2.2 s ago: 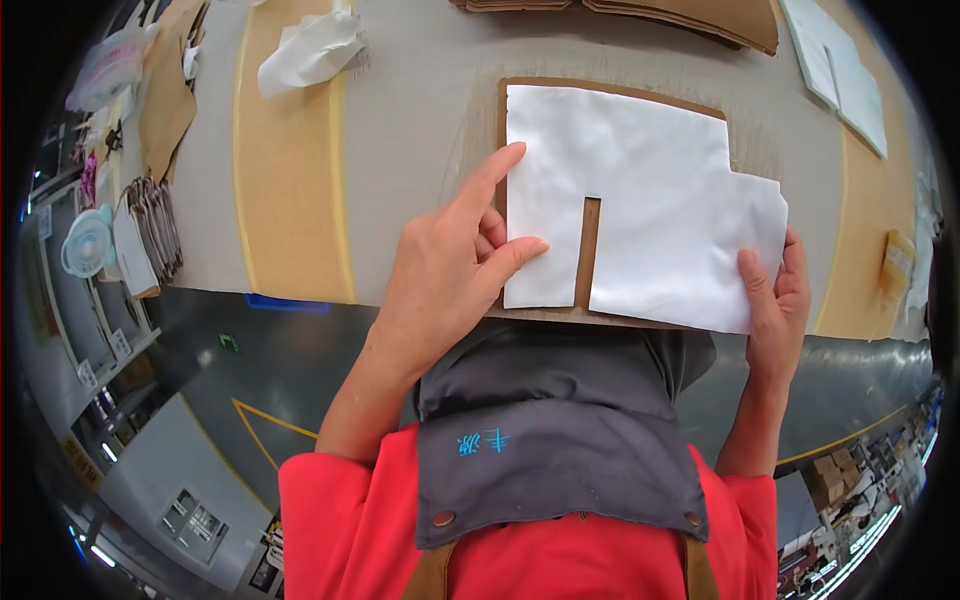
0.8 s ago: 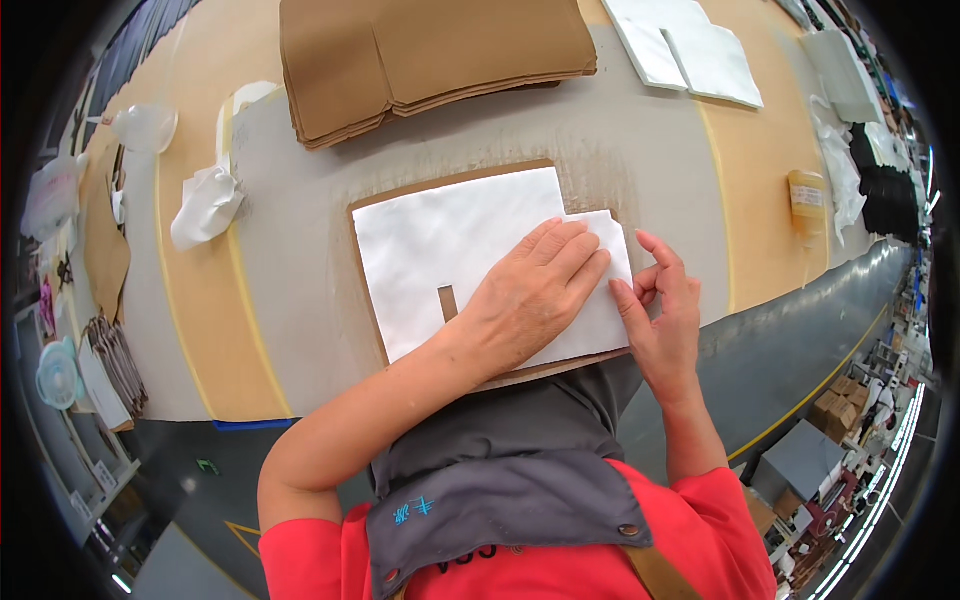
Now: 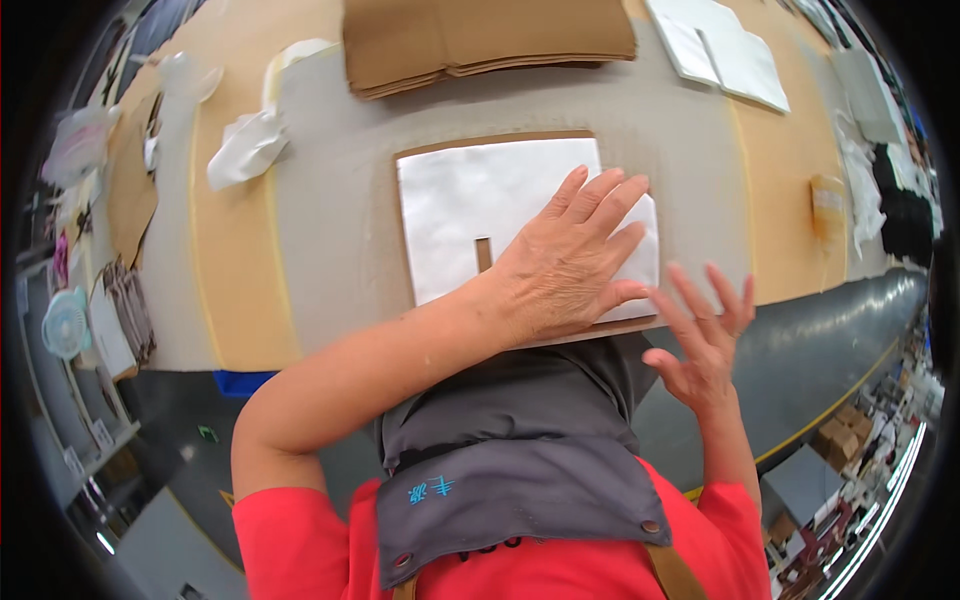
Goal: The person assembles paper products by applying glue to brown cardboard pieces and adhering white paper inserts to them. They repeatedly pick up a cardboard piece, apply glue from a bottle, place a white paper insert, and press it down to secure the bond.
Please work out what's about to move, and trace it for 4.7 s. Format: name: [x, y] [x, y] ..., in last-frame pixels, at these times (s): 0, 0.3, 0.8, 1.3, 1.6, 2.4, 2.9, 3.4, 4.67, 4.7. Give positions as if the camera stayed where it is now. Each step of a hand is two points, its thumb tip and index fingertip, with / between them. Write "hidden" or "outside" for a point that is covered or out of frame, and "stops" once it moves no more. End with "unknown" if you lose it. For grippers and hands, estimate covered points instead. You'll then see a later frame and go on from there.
white slotted sheet: [518, 217] [517, 242] [517, 242] [517, 242] [517, 242] [521, 238] [515, 237] [535, 231] [788, 289] [781, 272]
left hand: [633, 285]/[644, 223] [505, 219]/[501, 153] [451, 245]/[403, 172] [466, 306]/[439, 231] [492, 207]/[471, 130] [375, 205]/[354, 162] [393, 203]/[409, 165] [407, 195]/[439, 175] [505, 250]/[539, 202] [531, 270]/[563, 218]
right hand: [637, 353]/[656, 284] [509, 266]/[536, 167] [553, 242]/[584, 140] [516, 397]/[510, 285] [486, 259]/[499, 145] [459, 161]/[460, 158] [481, 173]/[466, 171] [530, 186]/[518, 170] [848, 223]/[842, 214] [835, 197]/[829, 190]

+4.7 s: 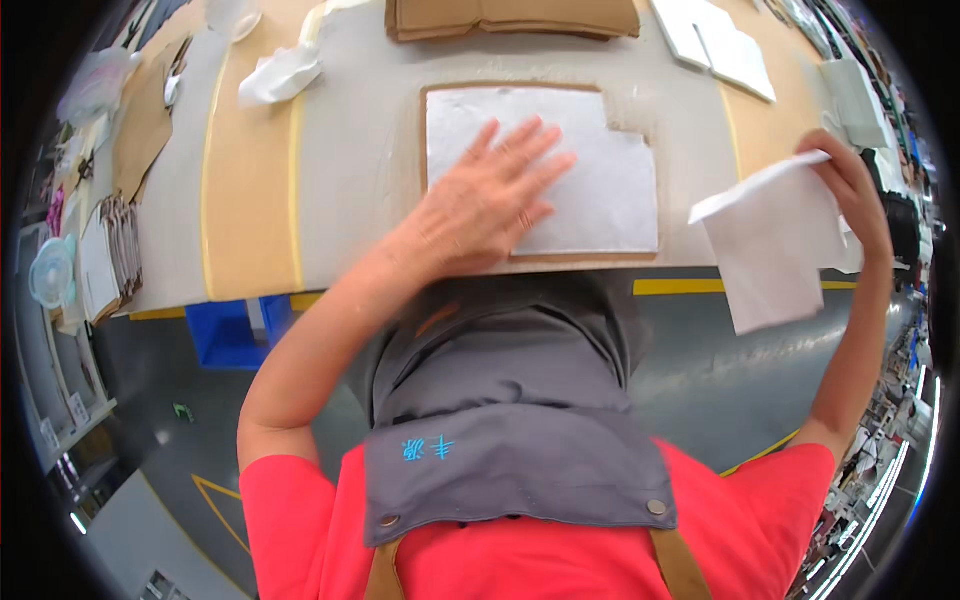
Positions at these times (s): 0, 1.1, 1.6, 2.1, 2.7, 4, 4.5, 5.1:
white slotted sheet: [768, 237] [723, 152] stops
brown panel with white lining: [540, 175] [529, 174] [352, 163] [271, 196] [247, 183] stops
plain brown panel: hidden hidden hidden outside outside [535, 182] stops
amber glue bottle: [807, 179] [807, 179] [807, 179] [807, 179] [807, 179] [807, 179] [807, 179] [849, 206]
crumpled white cloth: [279, 76] [260, 49] [267, 39] stops
left hand: [539, 204]/[571, 156] [308, 84]/[305, 61] [299, 203]/[301, 178] [190, 208]/[179, 194] [330, 39]/[327, 27] [443, 172]/[444, 139] [573, 199]/[603, 152] [568, 239]/[587, 168]
right hand: [814, 164]/[808, 159] [580, 110]/[594, 102] [379, 59]/[395, 61] [416, 26]/[418, 4] [471, 7]/[468, 1] [624, 143]/[626, 139] [778, 136]/[804, 126] [855, 199]/[842, 190]

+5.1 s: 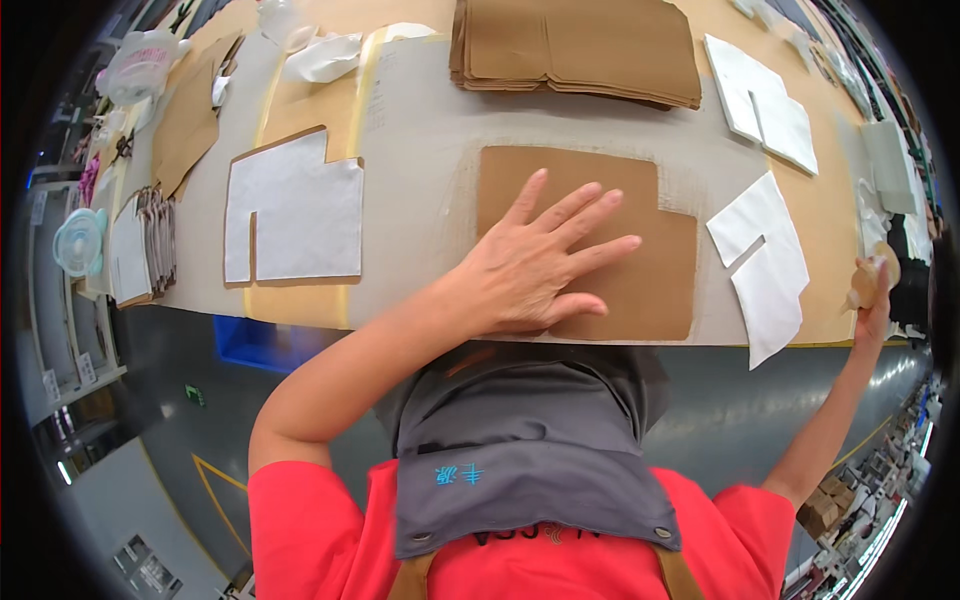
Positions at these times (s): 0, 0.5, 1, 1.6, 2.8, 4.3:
amber glue bottle: [874, 274] [753, 218] [580, 194] [628, 215] [749, 241] [766, 379]
left hand: [605, 312]/[631, 242] [506, 291]/[508, 239] [507, 283]/[497, 241] [502, 284]/[496, 241] [486, 282]/[485, 244] [479, 266]/[482, 235]
right hand: [881, 268]/[870, 256] [792, 278]/[774, 194] [552, 271]/[633, 162] [596, 293]/[667, 179] [734, 278]/[793, 241] [754, 407]/[798, 355]

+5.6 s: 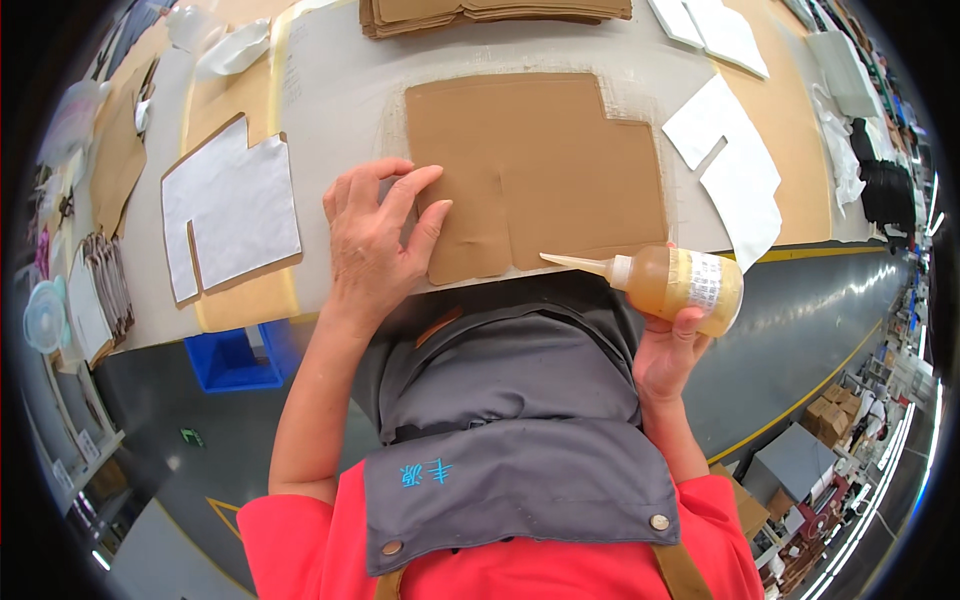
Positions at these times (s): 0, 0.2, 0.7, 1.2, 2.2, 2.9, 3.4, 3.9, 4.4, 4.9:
amber glue bottle: [675, 285] [668, 273] [656, 191] [656, 195] [676, 282] [645, 158] [649, 198] [638, 240] [625, 109] [544, 45]
left hand: [437, 207]/[433, 171] [438, 206]/[432, 172] [414, 211]/[434, 187] [414, 214]/[436, 188] [385, 223]/[418, 199] [387, 230]/[419, 202] [391, 226]/[416, 203] [390, 226]/[417, 201] [369, 220]/[394, 178] [373, 228]/[402, 184]
right hand: [702, 312]/[696, 257] [703, 291]/[677, 240] [642, 250]/[691, 146] [638, 253]/[693, 149] [662, 347]/[710, 225] [673, 187]/[676, 124] [676, 230]/[684, 148] [653, 279]/[657, 186] [696, 124]/[634, 85] [591, 46]/[570, 35]

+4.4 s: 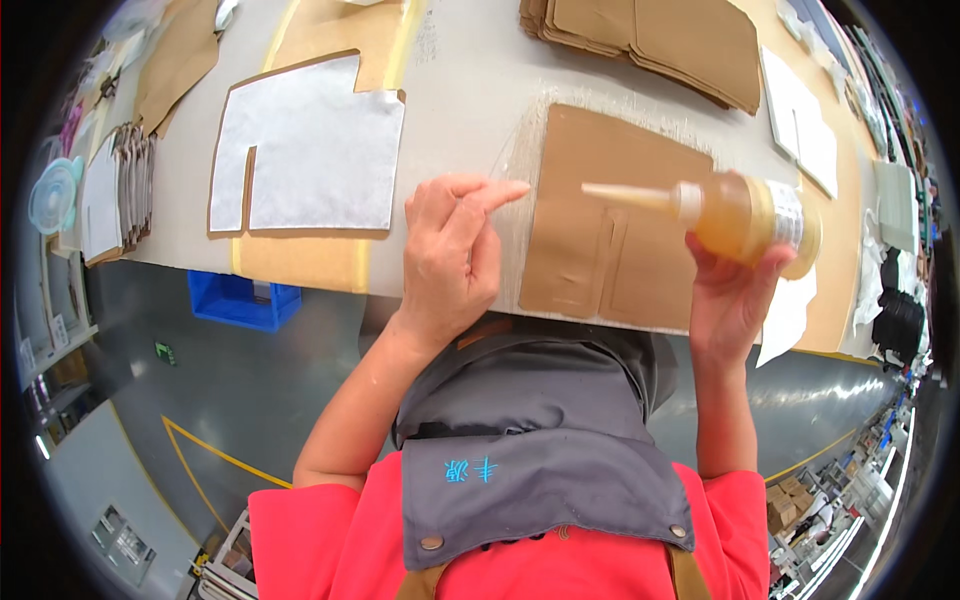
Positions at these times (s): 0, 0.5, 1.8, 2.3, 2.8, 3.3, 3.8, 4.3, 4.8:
white slotted sheet: [789, 307] [789, 307] [789, 307] [789, 307] [829, 287] [860, 312] [880, 308] [643, 254] [645, 230]
amber glue bottle: [747, 220] [706, 131] [712, 332] [851, 292] [844, 287] stops
left hand: [471, 219]/[518, 190] [472, 229]/[524, 199] [476, 220]/[525, 196] [454, 217]/[496, 196] [509, 213]/[574, 200] [793, 243]/[803, 216] [876, 272]/[861, 275] [567, 218]/[568, 194] [578, 195]/[581, 176]
right hand: [791, 253]/[750, 191] [738, 149]/[713, 119] [718, 388]/[748, 274] [845, 284]/[858, 269] [787, 210]/[798, 207] [815, 263]/[823, 264] [829, 345]/[806, 279] [715, 292]/[711, 265] [715, 259]/[716, 238]

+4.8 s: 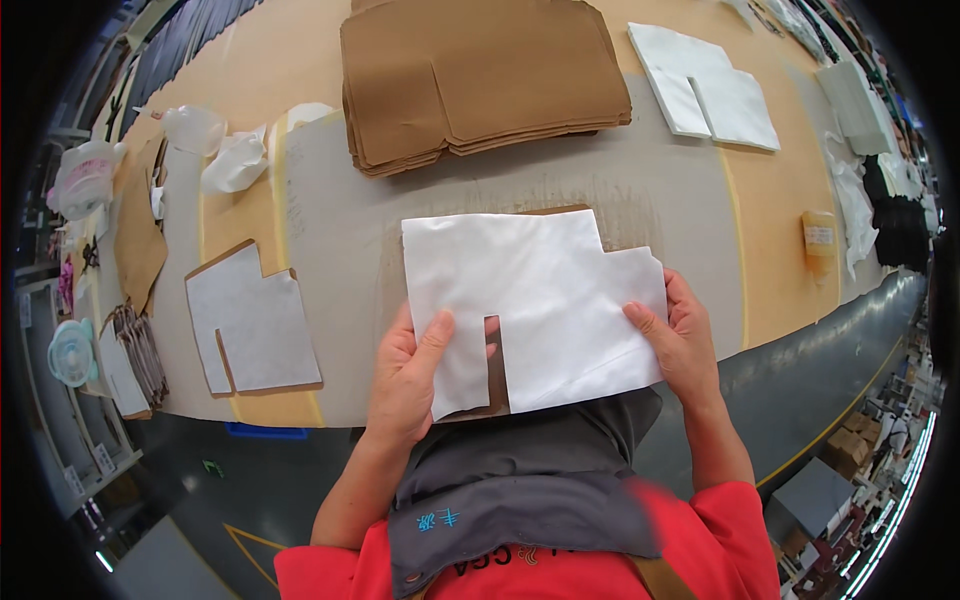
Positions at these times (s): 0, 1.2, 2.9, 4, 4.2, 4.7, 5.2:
white slotted sheet: [533, 310] [535, 310] [529, 313] [524, 293] stops
left hand: [447, 313]/[457, 284] [459, 322]/[440, 272] [468, 365]/[427, 284] [605, 339]/[627, 298] [606, 348]/[628, 308] [604, 359]/[631, 319] [604, 402]/[643, 363]
right hand: [628, 303]/[632, 273] [634, 300]/[637, 268] [631, 303]/[639, 272] [644, 330]/[668, 285] [639, 333]/[665, 285] [638, 336]/[668, 288] [646, 402]/[674, 341]

